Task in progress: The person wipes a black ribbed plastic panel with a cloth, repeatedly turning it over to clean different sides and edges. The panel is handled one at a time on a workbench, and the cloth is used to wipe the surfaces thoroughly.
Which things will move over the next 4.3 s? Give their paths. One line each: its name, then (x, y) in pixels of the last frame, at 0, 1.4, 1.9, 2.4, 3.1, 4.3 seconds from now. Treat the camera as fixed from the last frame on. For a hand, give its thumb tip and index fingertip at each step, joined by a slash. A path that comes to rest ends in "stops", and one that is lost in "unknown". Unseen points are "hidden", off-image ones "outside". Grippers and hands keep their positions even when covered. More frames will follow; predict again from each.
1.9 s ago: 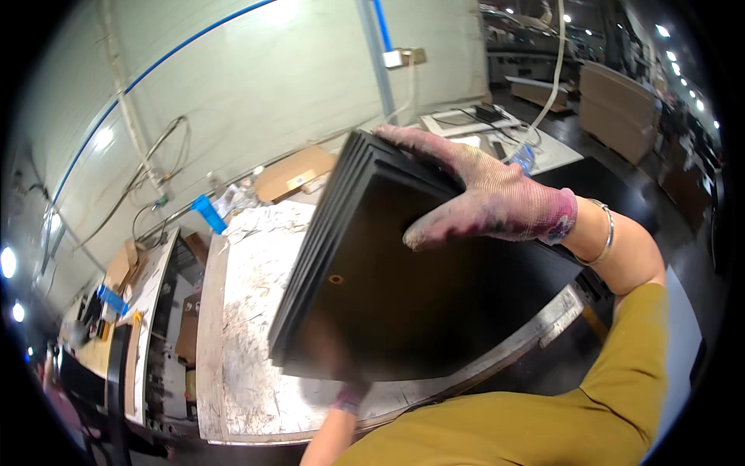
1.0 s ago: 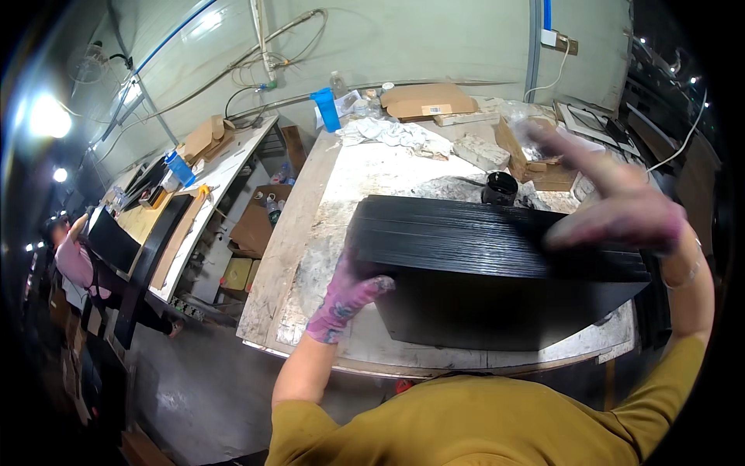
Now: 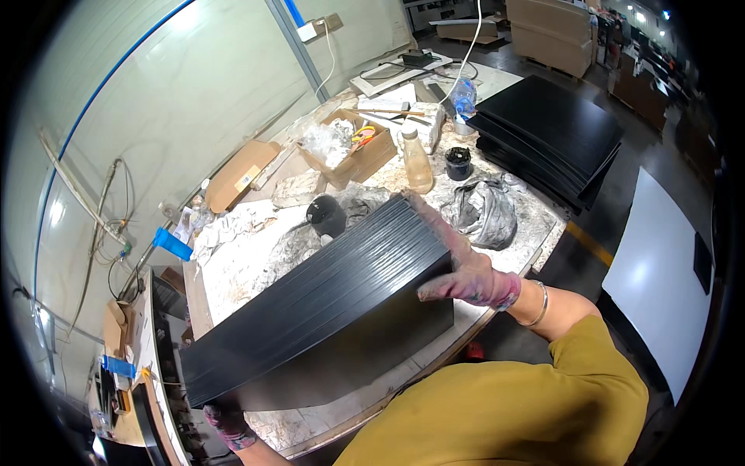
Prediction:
stack of black panels: (326, 317) (327, 316) (352, 349) (319, 383) (256, 342) (272, 337)
stained grey-white cloth: (483, 212) (513, 155) (189, 370) (200, 378) (286, 307) (285, 343)
left hand: (205, 394)/(205, 377) (195, 387)/(192, 367) (228, 376)/(220, 342) (203, 385)/(211, 335) (223, 373)/(192, 329) (220, 366)/(223, 342)
right hand: (417, 296)/(409, 192) (492, 158)/(479, 145) (262, 363)/(229, 346) (258, 389)/(227, 373) (313, 337)/(281, 305) (299, 341)/(270, 311)

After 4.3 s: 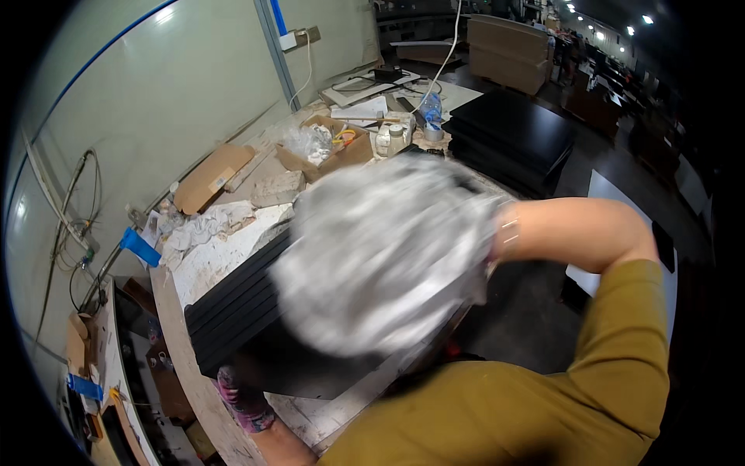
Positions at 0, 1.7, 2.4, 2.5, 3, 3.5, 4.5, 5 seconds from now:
stack of black panels: (274, 326) (327, 362) (329, 295) (326, 305) (320, 313) (314, 309) (351, 273) (340, 272)
stained grey-white cloth: (384, 250) (244, 308) (427, 170) (366, 203) (356, 228) (380, 201) (406, 126) (388, 153)
left hand: (218, 365)/(216, 339) (238, 361)/(212, 330) (235, 374)/(219, 350) (231, 374)/(217, 344) (215, 374)/(214, 341) (214, 378)/(215, 343) (291, 343)/(243, 257) (285, 320)/(242, 244)
right hand: (366, 274)/(320, 258) (313, 308)/(296, 290) (396, 221)/(357, 205) (363, 243)/(329, 224) (343, 253)/(319, 234) (358, 214)/(328, 192) (405, 168)/(372, 151) (402, 174)/(380, 173)

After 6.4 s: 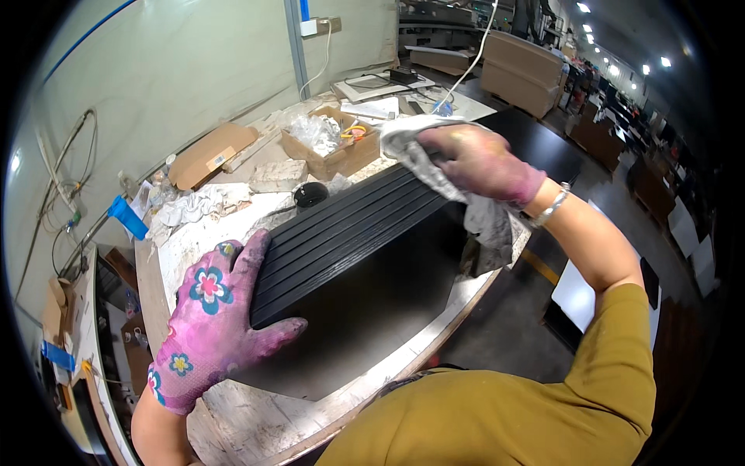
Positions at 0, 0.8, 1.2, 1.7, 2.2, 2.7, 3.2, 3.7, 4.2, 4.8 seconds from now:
stack of black panels: (355, 268) (365, 283) (369, 283) (384, 274) (389, 267) (376, 279) (374, 283) (376, 294) (364, 308) (361, 314)
stained grey-white cloth: (433, 163) (478, 205) (488, 226) (508, 241) (500, 215) (485, 219) (464, 201) stops
bottle of amber liquid with white cap: (416, 149) (416, 149) (416, 149) (416, 149) (416, 149) (416, 149) (416, 149) (411, 164) (454, 176) (468, 186)
left hand: (289, 327)/(256, 235) (298, 343)/(262, 250) (300, 343)/(266, 253) (304, 357)/(265, 263) (310, 385)/(267, 281) (308, 396)/(255, 290) (313, 391)/(253, 283) (316, 389)/(256, 284) (308, 418)/(232, 306) (303, 400)/(236, 295)
right hand: (427, 166)/(399, 153) (450, 176)/(433, 167) (444, 185)/(426, 174) (490, 174)/(486, 164) (448, 203)/(438, 195) (445, 222)/(432, 221) (421, 165)/(423, 142) (389, 155)/(392, 141) (438, 197)/(427, 190) (444, 222)/(444, 219)

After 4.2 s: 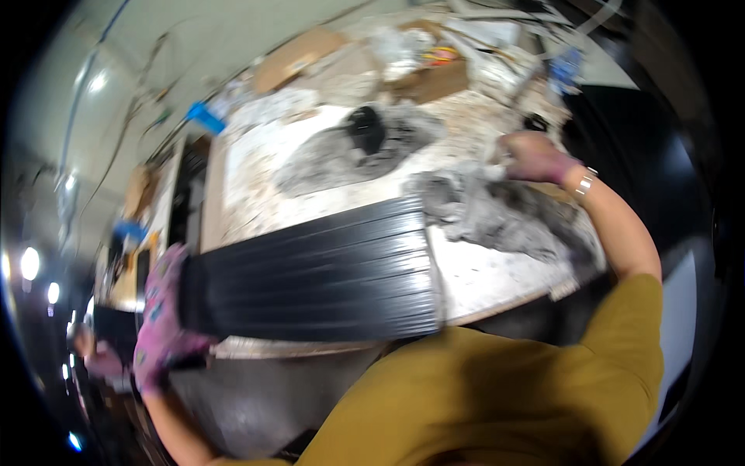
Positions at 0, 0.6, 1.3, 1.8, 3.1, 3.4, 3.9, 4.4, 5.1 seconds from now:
stack of black panels: (314, 280) (307, 285) (313, 276) (309, 285) (299, 282) (305, 282) (302, 291) (287, 322) (291, 280)
stained grey-white cloth: (489, 212) (489, 212) (489, 212) (489, 212) (229, 262) (293, 279) (267, 272) (185, 317) (250, 281)
bottle of amber liquid with white cap: (512, 161) (549, 175) (533, 208) (488, 102) hidden (336, 162) stops
left hand: (211, 346)/(176, 256) (217, 332)/(187, 244) (209, 344)/(176, 256) (212, 334)/(186, 237) (222, 327)/(187, 246) (228, 324)/(188, 242) (228, 316)/(188, 237) (232, 312)/(190, 232) (233, 297)/(193, 219)
right hand: (509, 170)/(500, 154) (514, 201)/(516, 196) (501, 207)/(503, 189) (478, 83)/(489, 67) (407, 255)/(349, 157) (419, 261)/(382, 241) (393, 264)/(352, 249) (281, 326)/(223, 290) (387, 260)/(346, 227)

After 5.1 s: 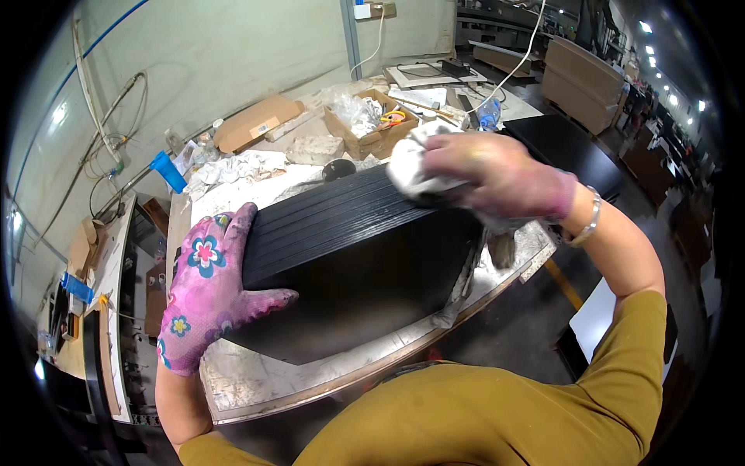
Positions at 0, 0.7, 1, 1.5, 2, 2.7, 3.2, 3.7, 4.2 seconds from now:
stack of black panels: (355, 256) (334, 278) (338, 267) (329, 270) (309, 341) (305, 281) (322, 295) (369, 272) (374, 258)
stained grey-white cloth: (421, 169) (315, 166) (471, 210) (543, 155) (339, 216) (362, 186) (359, 198) (411, 120) (433, 160)
left hand: (282, 296)/(242, 209) (240, 322)/(207, 230) (244, 321)/(213, 229) (233, 325)/(209, 236) (220, 321)/(211, 261) (227, 319)/(212, 230) (222, 316)/(208, 223) (322, 304)/(288, 202) (322, 277)/(301, 181)
right hand: (453, 194)/(428, 176) (381, 198)/(340, 168) (422, 187)/(396, 166) (560, 129)/(535, 79) (219, 327)/(188, 320) (399, 250)/(399, 232) (359, 253)/(338, 237) (449, 158)/(417, 121) (403, 198)/(379, 187)

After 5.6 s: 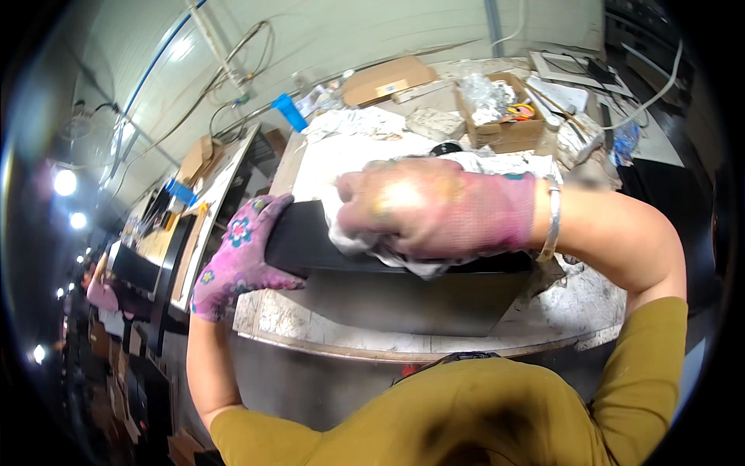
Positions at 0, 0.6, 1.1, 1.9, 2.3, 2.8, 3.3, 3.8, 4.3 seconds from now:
stack of black panels: (402, 280) (408, 259) (400, 257) (407, 242) (397, 235) (400, 239) (407, 242) (376, 260) (396, 241)
stained grey-white cloth: (378, 233) (503, 211) (530, 229) (525, 239) (532, 229) (530, 256) (500, 210) (554, 253) hidden
left hand: (298, 284)/(286, 199) (337, 288)/(336, 190) (326, 297)/(321, 199) (333, 278)/(339, 186) (327, 273)/(333, 179) (322, 282)/(325, 185) (331, 286)/(331, 192) (335, 282)/(325, 186) (319, 285)/(324, 270)
right hand: (413, 237)/(394, 233) (535, 248)/(517, 233) (542, 231)/(537, 197) (489, 270)/(499, 246) (480, 281)/(502, 242) (488, 281)/(501, 244) (494, 239)/(497, 219) (476, 309)/(510, 203) (515, 277)/(531, 235)

